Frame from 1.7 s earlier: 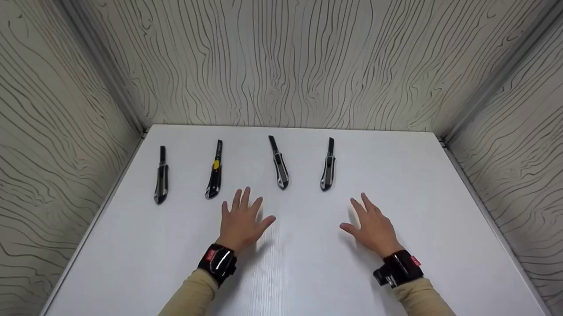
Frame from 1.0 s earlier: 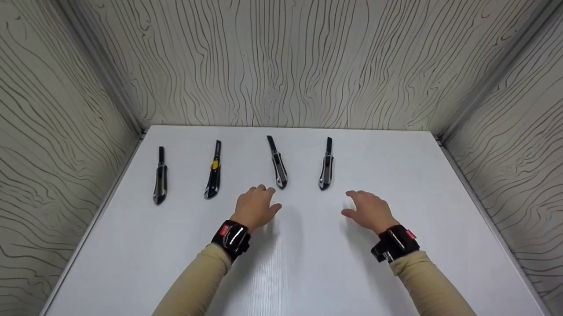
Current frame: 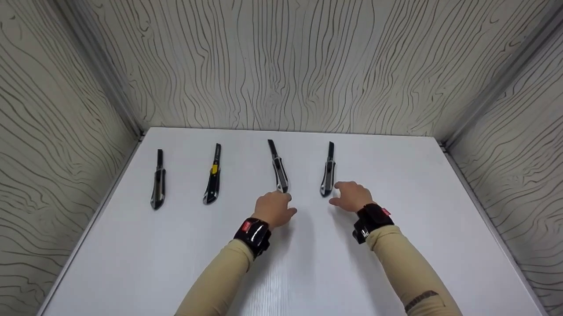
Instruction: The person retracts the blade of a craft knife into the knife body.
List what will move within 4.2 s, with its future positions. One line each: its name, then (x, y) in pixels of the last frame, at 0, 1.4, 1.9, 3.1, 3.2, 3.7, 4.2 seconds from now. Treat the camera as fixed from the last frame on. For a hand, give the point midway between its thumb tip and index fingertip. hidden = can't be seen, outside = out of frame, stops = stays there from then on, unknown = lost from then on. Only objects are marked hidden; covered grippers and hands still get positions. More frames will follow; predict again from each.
silver and black craft knife: (329, 174) (330, 170) (325, 176) (315, 200) (317, 201) (322, 206) (321, 205)
left hand: (299, 212) (302, 215) (309, 210) (321, 215) (323, 217) (327, 222) (327, 239)
right hand: (339, 201) (334, 197) (333, 205) (328, 212) (329, 206) (325, 202) (324, 199)

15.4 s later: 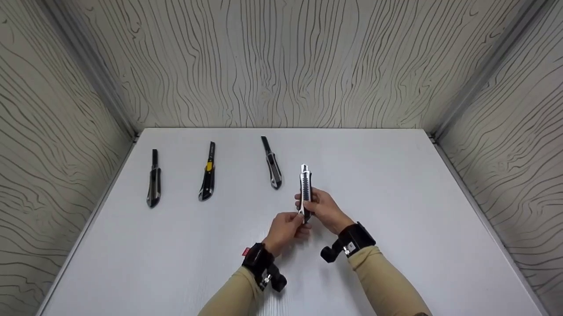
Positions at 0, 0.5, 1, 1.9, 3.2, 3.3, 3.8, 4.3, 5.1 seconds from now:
silver and black craft knife: (306, 194) (306, 193) (307, 194) (310, 193) (336, 193) (340, 193) (360, 193) (364, 199) (367, 201)
left hand: (313, 225) (312, 225) (314, 224) (320, 225) (341, 225) (345, 224) (364, 222) (359, 227) (339, 221)
right hand: (309, 204) (309, 205) (309, 206) (317, 204) (343, 205) (347, 205) (367, 206) (373, 210) (378, 211)

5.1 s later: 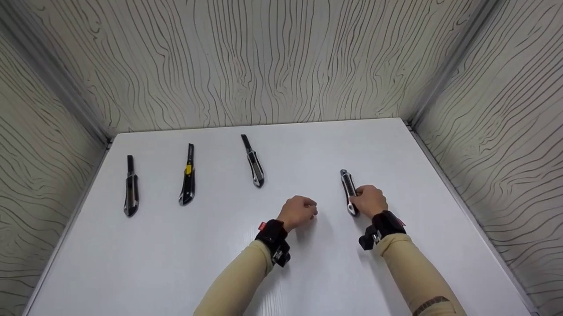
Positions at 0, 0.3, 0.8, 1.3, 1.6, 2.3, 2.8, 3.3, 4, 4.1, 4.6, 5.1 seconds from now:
silver and black craft knife: (255, 165) (255, 165) (255, 165) (255, 165) (255, 165) (253, 163) (255, 166) (264, 170) (273, 177) (275, 179) (276, 182) (281, 188)
left hand: (322, 215) (304, 210) (263, 206) (251, 209) (254, 208) (251, 205) (252, 206) (259, 204) (285, 199) (287, 201) (288, 205) (289, 210)
right hand: (361, 202) (359, 192) (312, 189) (278, 186) (272, 181) (264, 185) (271, 188) (279, 195) (287, 203) (288, 205) (289, 210) (296, 190)

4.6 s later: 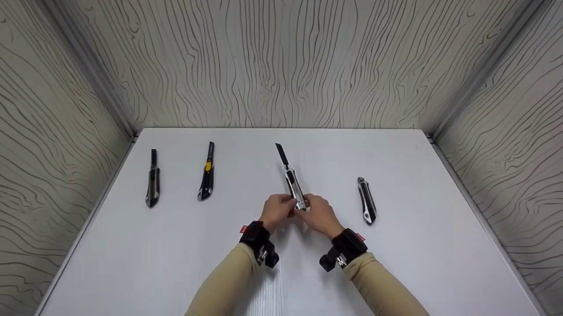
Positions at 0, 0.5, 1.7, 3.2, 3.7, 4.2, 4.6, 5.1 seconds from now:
silver and black craft knife: (294, 184) (298, 191) stops
left hand: (304, 208) (305, 213) (308, 227) (309, 228) (309, 228) (306, 223) stops
right hand: (305, 213) (313, 194) (305, 187) (304, 189) stops

